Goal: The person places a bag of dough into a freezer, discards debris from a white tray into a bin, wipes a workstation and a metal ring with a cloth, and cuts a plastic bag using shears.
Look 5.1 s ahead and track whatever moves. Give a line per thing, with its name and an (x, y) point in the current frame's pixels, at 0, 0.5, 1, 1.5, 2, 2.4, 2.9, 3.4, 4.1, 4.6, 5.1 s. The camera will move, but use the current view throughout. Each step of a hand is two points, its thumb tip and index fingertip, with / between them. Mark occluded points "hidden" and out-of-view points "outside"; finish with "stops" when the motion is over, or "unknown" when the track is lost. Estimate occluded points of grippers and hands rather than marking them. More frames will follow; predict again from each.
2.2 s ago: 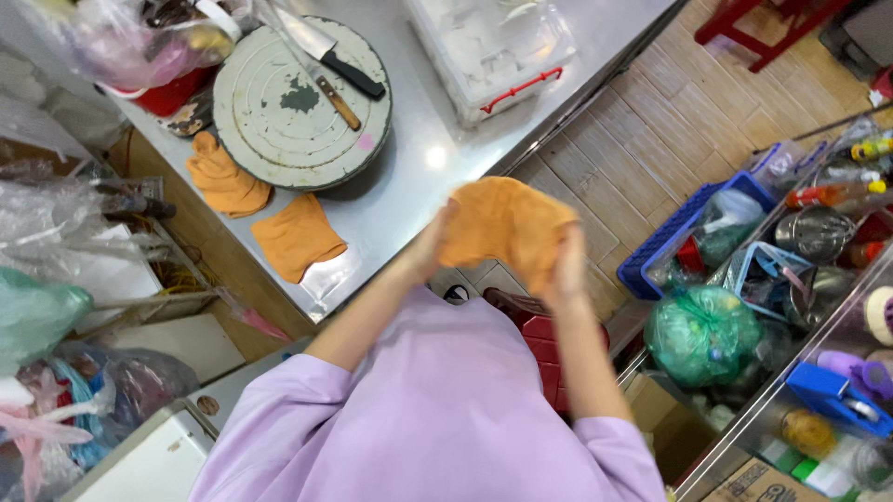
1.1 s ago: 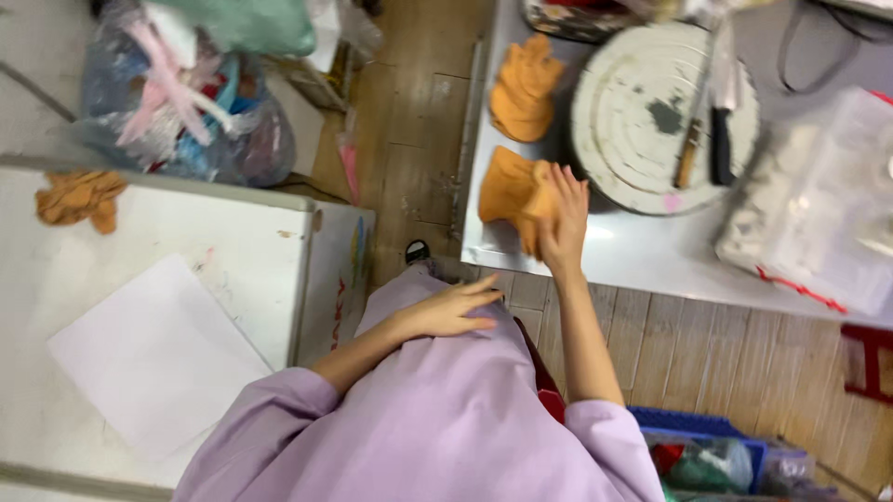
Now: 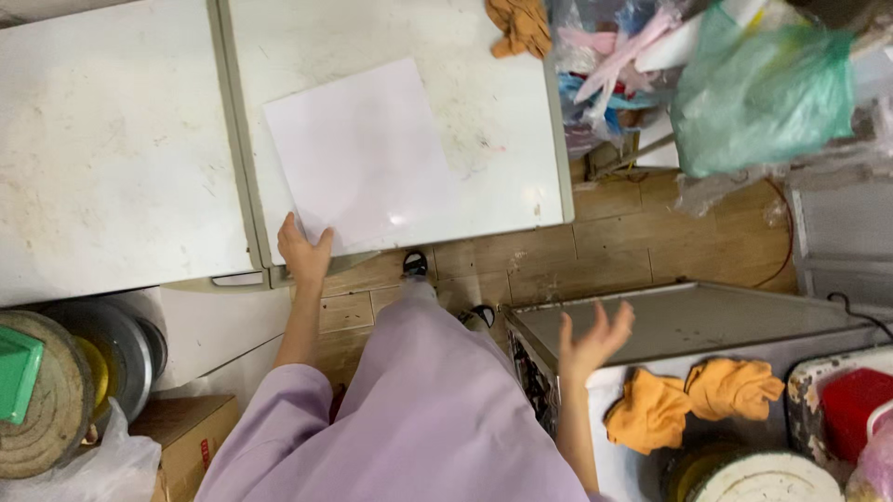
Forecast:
white square board: (360, 153) (377, 150) (526, 128) (821, 267) outside outside outside outside outside outside outside
clear plastic bag: (719, 188) (719, 188) (719, 188) (719, 188) (719, 188) (719, 188) (719, 188) (719, 188) (838, 113) (880, 105) outside
left hand: (341, 225)/(291, 207) (325, 184)/(325, 183) (471, 122)/(439, 44) (576, 334)/(630, 307) (590, 205)/(622, 171) (763, 186)/(798, 154) (882, 90)/outside (888, 89)/outside (871, 113)/outside outside outside
right hand: (562, 314)/(597, 301) (461, 184)/(478, 182) (572, 253)/(562, 239) (735, 358)/(738, 347) outside outside outside outside outside outside outside

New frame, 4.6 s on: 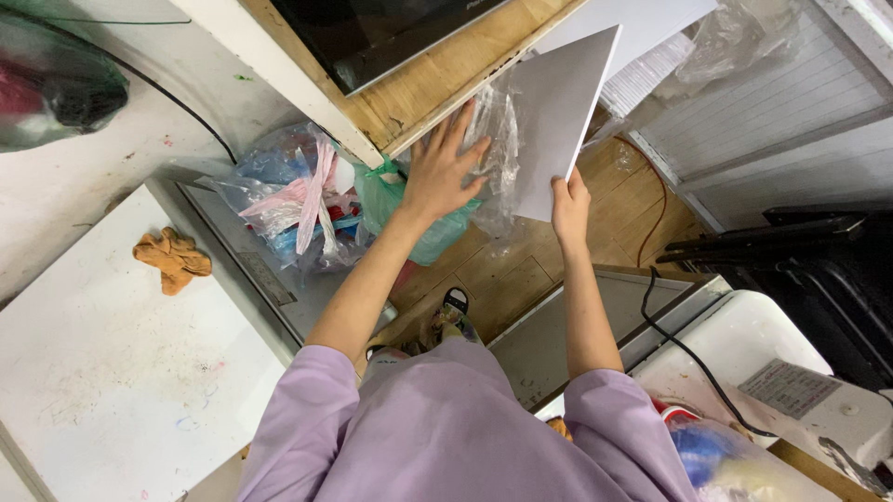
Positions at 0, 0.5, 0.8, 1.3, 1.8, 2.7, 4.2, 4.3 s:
white square board: (561, 119) (566, 128) (572, 132) (537, 98) (523, 87) hidden (387, 279) (387, 279)
clear plastic bag: (495, 156) (498, 162) (497, 163) (496, 157) (493, 156) (494, 131) (542, 154) (542, 154)
left hand: (483, 180)/(487, 143) (483, 185)/(482, 167) (478, 201)/(479, 183) (473, 174)/(455, 105) (464, 155)/(439, 110) (452, 145)/(440, 114) (365, 330)/(425, 360) (329, 357)/(389, 383)
right hand: (557, 177)/(557, 159) (557, 179)/(556, 161) (558, 181)/(558, 161) (522, 151)/(524, 128) (505, 133)/(515, 96) (457, 101)/(459, 78) (438, 368)/(441, 354) (407, 396)/(410, 381)

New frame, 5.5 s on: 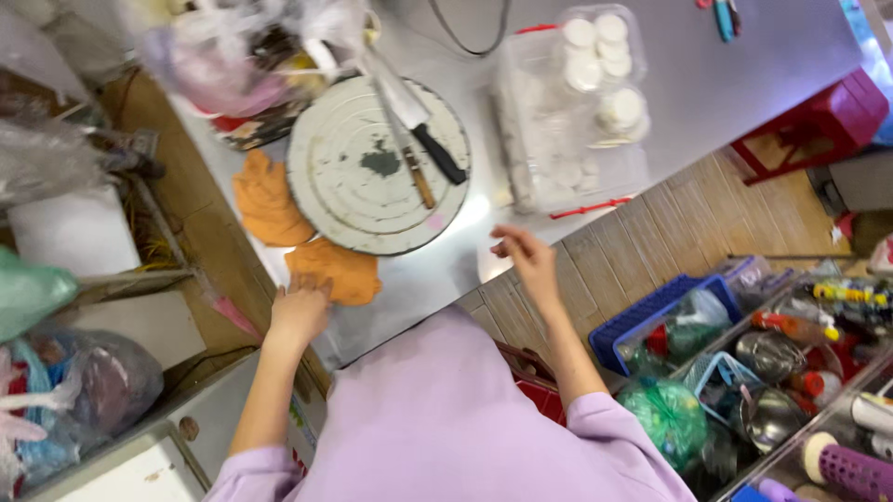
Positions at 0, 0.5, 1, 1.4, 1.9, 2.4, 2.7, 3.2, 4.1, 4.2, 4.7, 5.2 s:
pink-handled scissors: hidden hidden outside (678, 52) (723, 121) (458, 202) (216, 278) outside outside outside outside outside
clear plastic bag: (75, 144) (75, 144) (75, 144) (75, 144) (75, 144) (75, 144) (75, 144) (75, 144) (18, 147) (23, 146) (24, 142) (9, 136)
left hand: (327, 305)/(333, 277) (543, 202)/(555, 182) (575, 82)/(574, 74) (589, 76)/(588, 64) (498, 223)/(499, 209) (288, 490)/(284, 472) outside (42, 452)/(31, 443) outside outside outside outside
right hand: (509, 242)/(500, 231) (724, 99)/(721, 94) outside (662, 63)/(684, 58) (670, 113)/(684, 101) (465, 216)/(456, 182) (201, 270)/(195, 269) outside outside outside outside outside

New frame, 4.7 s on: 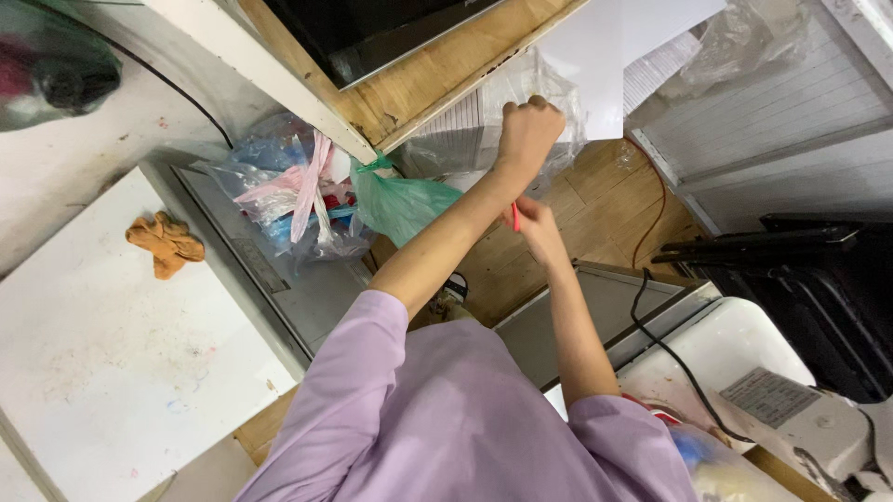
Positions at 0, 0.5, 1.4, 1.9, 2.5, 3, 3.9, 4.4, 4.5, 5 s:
pink-handled scissors: (515, 212) (492, 159) (502, 136) (505, 86) (562, 174) (512, 174) (511, 154) (513, 140) (514, 144) (520, 138)
clear plastic bag: (537, 109) (541, 98) (540, 84) (534, 94) (524, 100) (533, 106) (534, 108) (535, 104) stops
left hand: (536, 116)/(538, 121) (541, 116)/(546, 120) (540, 112)/(544, 116) (528, 111)/(527, 108) (523, 151)/(502, 104) (529, 114)/(529, 107) (531, 112)/(530, 103) stops
right hand: (505, 205)/(501, 201) (492, 176)/(485, 170) (496, 142)/(491, 150) (502, 122)/(499, 118) (566, 172)/(544, 187) (547, 178)/(491, 167) (535, 160)/(500, 149) (538, 145)/(492, 128) (544, 155)/(491, 136) (548, 147)/(498, 136)

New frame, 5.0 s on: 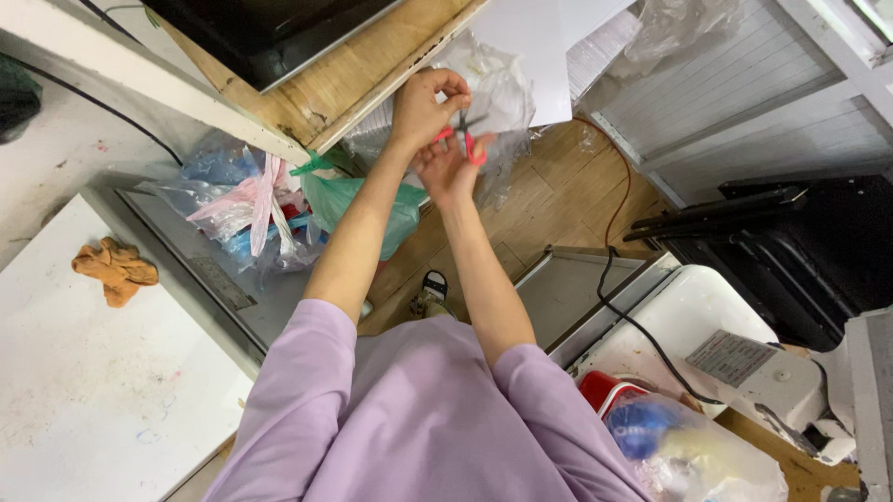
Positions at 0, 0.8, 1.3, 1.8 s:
pink-handled scissors: (463, 132) (510, 137) (471, 180) (486, 156)
clear plastic bag: (491, 95) (478, 81) (489, 86) (488, 90)
left hand: (467, 99)/(463, 92) (465, 99)/(459, 101) (499, 131)/(505, 88) (509, 103)/(496, 90)
right hand: (491, 139)/(441, 132) (532, 144)/(484, 125) (502, 186)/(449, 163) (475, 155)/(470, 147)

